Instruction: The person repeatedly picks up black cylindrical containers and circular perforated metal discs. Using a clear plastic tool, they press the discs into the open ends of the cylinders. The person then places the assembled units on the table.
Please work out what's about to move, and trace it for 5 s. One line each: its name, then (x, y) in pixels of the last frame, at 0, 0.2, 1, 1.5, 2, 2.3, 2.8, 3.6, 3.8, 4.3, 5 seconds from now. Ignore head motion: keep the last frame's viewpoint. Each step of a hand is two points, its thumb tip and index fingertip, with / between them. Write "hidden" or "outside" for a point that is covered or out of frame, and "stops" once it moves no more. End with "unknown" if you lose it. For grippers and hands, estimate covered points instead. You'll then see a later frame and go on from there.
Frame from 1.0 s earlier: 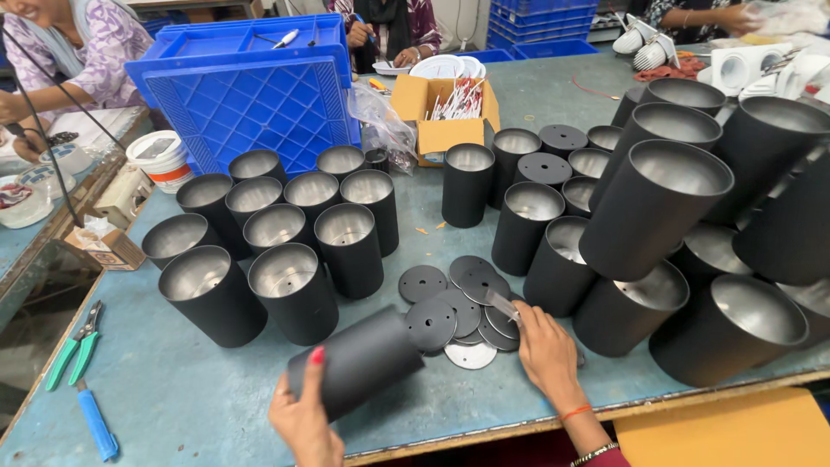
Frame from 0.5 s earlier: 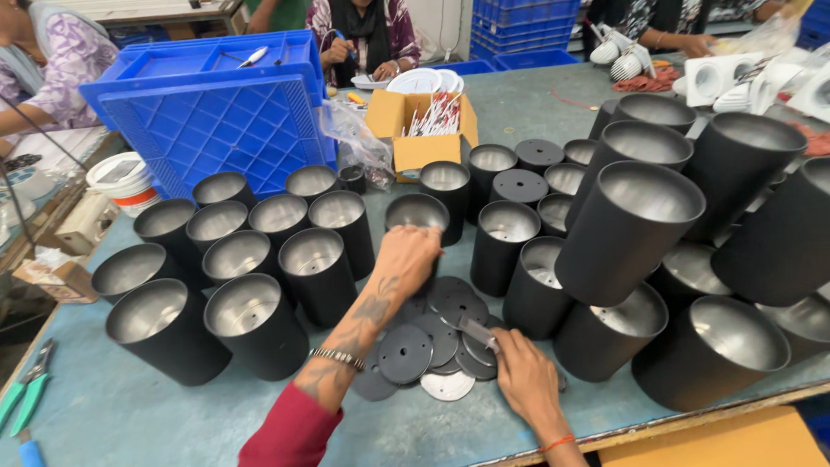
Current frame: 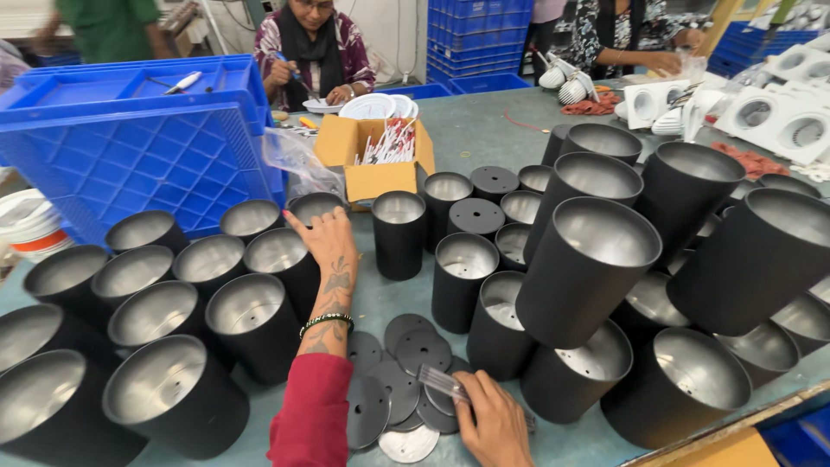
black cylindrical container: (398, 233) (398, 233) (318, 357) outside outside outside outside outside (307, 444) (311, 452) (313, 449)
clear plastic bar tool: (469, 398) (467, 391) (476, 384) (467, 415) outside outside outside outside outside outside outside
perforated metal disc: hidden hidden hidden (358, 460) outside outside outside outside (327, 458) (348, 457) (355, 454)
left hand: (337, 228)/(337, 220) (363, 232)/(357, 193) (287, 350)/(285, 349) (237, 456)/(250, 465) (271, 440)/(280, 458) (265, 439)/(274, 460) (262, 435)/(273, 458) (272, 397)/(282, 424) (253, 400)/(270, 421) (250, 406)/(264, 438) (245, 410)/(261, 445)
right hand: (462, 399)/(459, 375) (462, 399)/(458, 367) (470, 381)/(477, 346) (462, 411)/(470, 374) outside/(409, 448) outside/(405, 458) outside/(378, 450) outside outside outside outside

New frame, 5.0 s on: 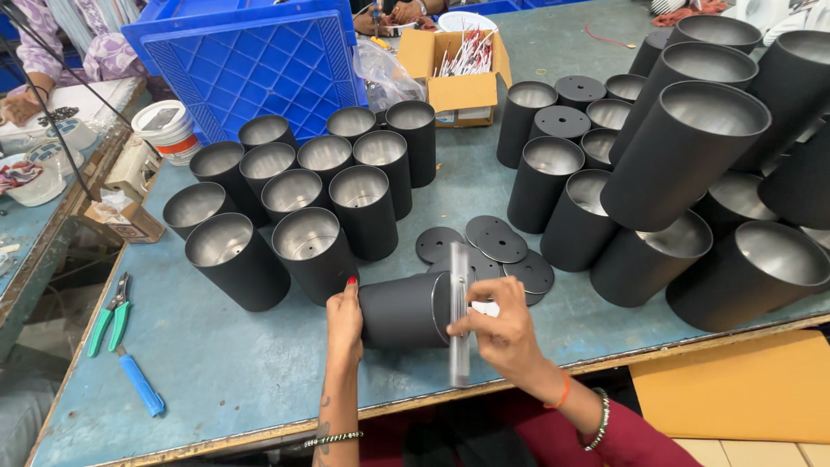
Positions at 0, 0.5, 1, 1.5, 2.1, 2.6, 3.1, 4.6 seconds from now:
black cylindrical container: (407, 311) (410, 317) (400, 311) (389, 308) (376, 310) (374, 312) (421, 286) (452, 154)
clear plastic bar tool: (459, 314) (464, 309) (469, 311) (428, 364) (428, 364) (428, 364) (428, 364) hidden
perforated metal disc: (447, 309) (453, 315) (452, 309) (419, 354) (436, 321) (493, 261) stops
left hand: (352, 278)/(366, 305) (352, 280)/(367, 306) (342, 283)/(354, 308) (330, 299)/(349, 309) (324, 310)/(344, 308) (320, 308)/(344, 309) (377, 266)/(380, 264) (680, 178)/(689, 103)
right hand: (477, 329)/(457, 324) (464, 329)/(457, 292) (474, 326)/(462, 310) (449, 324)/(440, 302) (427, 353)/(445, 295) (501, 285)/(523, 249) (515, 293)/(522, 273) (523, 292)/(523, 285)

